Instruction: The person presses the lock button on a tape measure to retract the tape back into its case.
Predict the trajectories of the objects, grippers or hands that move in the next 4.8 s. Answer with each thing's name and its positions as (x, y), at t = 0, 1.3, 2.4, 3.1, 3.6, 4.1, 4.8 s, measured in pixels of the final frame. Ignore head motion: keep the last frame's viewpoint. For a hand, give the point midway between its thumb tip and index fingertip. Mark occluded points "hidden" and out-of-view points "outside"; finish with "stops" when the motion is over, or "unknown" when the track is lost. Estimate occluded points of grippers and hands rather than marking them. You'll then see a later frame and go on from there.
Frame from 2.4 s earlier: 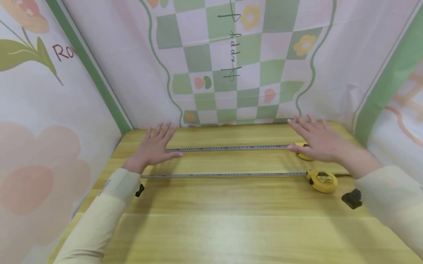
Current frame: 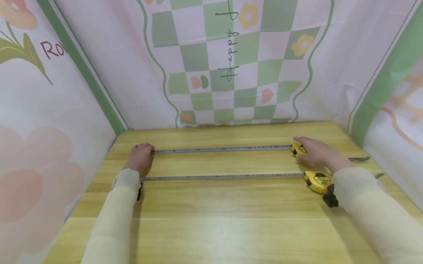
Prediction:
yellow tape measure: (299, 150) (297, 150) (305, 145) (310, 137) (314, 135) (315, 131) (315, 132)
left hand: (162, 152) (162, 155) (159, 143) (157, 138) stops
right hand: (303, 148) (303, 149) (307, 143) (315, 138) (315, 134) (317, 137) (319, 140)

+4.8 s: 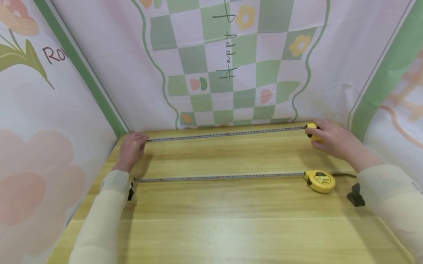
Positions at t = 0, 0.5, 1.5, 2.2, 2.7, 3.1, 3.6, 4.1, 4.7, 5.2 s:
left hand: (155, 139) (157, 139) (158, 138) (160, 136) (160, 136) (160, 137) (162, 136) (164, 135) stops

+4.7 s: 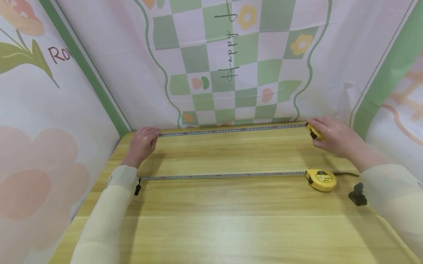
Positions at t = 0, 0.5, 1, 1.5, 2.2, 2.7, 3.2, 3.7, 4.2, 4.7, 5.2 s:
yellow tape measure: (314, 131) (311, 132) (309, 133) (307, 134) (301, 133) (298, 133) (298, 134) (298, 135) (296, 135) stops
left hand: (168, 133) (169, 133) (170, 134) (169, 134) (170, 134) (170, 134) (172, 134) (174, 134) (176, 134) stops
right hand: (319, 132) (317, 133) (313, 133) (311, 134) (305, 133) (302, 133) (303, 134) (302, 134) (300, 134) stops

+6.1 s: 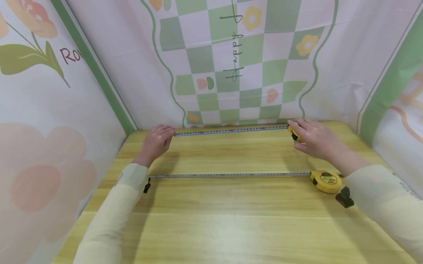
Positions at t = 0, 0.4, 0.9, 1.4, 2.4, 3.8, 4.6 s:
yellow tape measure: (295, 133) (293, 133) (290, 133) (289, 133) (283, 133) (275, 133) (275, 134)
left hand: (184, 132) (185, 132) (188, 132) (189, 131) (195, 131) unknown
right hand: (300, 132) (298, 133) (296, 132) (294, 132) (288, 132) (281, 132) (281, 132)

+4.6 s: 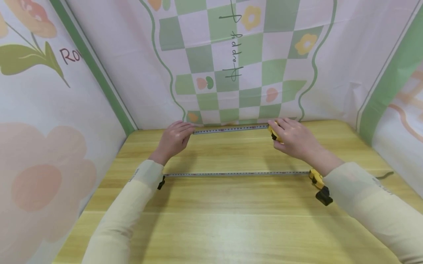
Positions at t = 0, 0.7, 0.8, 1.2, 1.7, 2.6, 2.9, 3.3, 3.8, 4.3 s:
yellow tape measure: (274, 133) (274, 133) (273, 133) (272, 134) (271, 135) (269, 136) (268, 136) (267, 136) (265, 136) (263, 136)
left hand: (203, 130) (206, 130) (206, 130) (208, 130) (210, 130) (211, 131) (211, 131) (212, 131) stops
right hand: (280, 131) (280, 132) (280, 132) (279, 132) (277, 133) (275, 134) (275, 134) (273, 134) (271, 134) (270, 135)

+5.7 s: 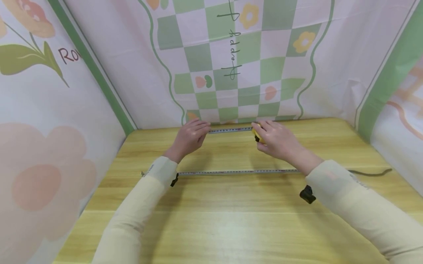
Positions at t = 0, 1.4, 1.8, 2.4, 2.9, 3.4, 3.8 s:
yellow tape measure: (257, 135) (254, 135) (252, 135) (250, 135) (247, 135) stops
right hand: (264, 133) (260, 133) (260, 134) (257, 134) (254, 134) stops

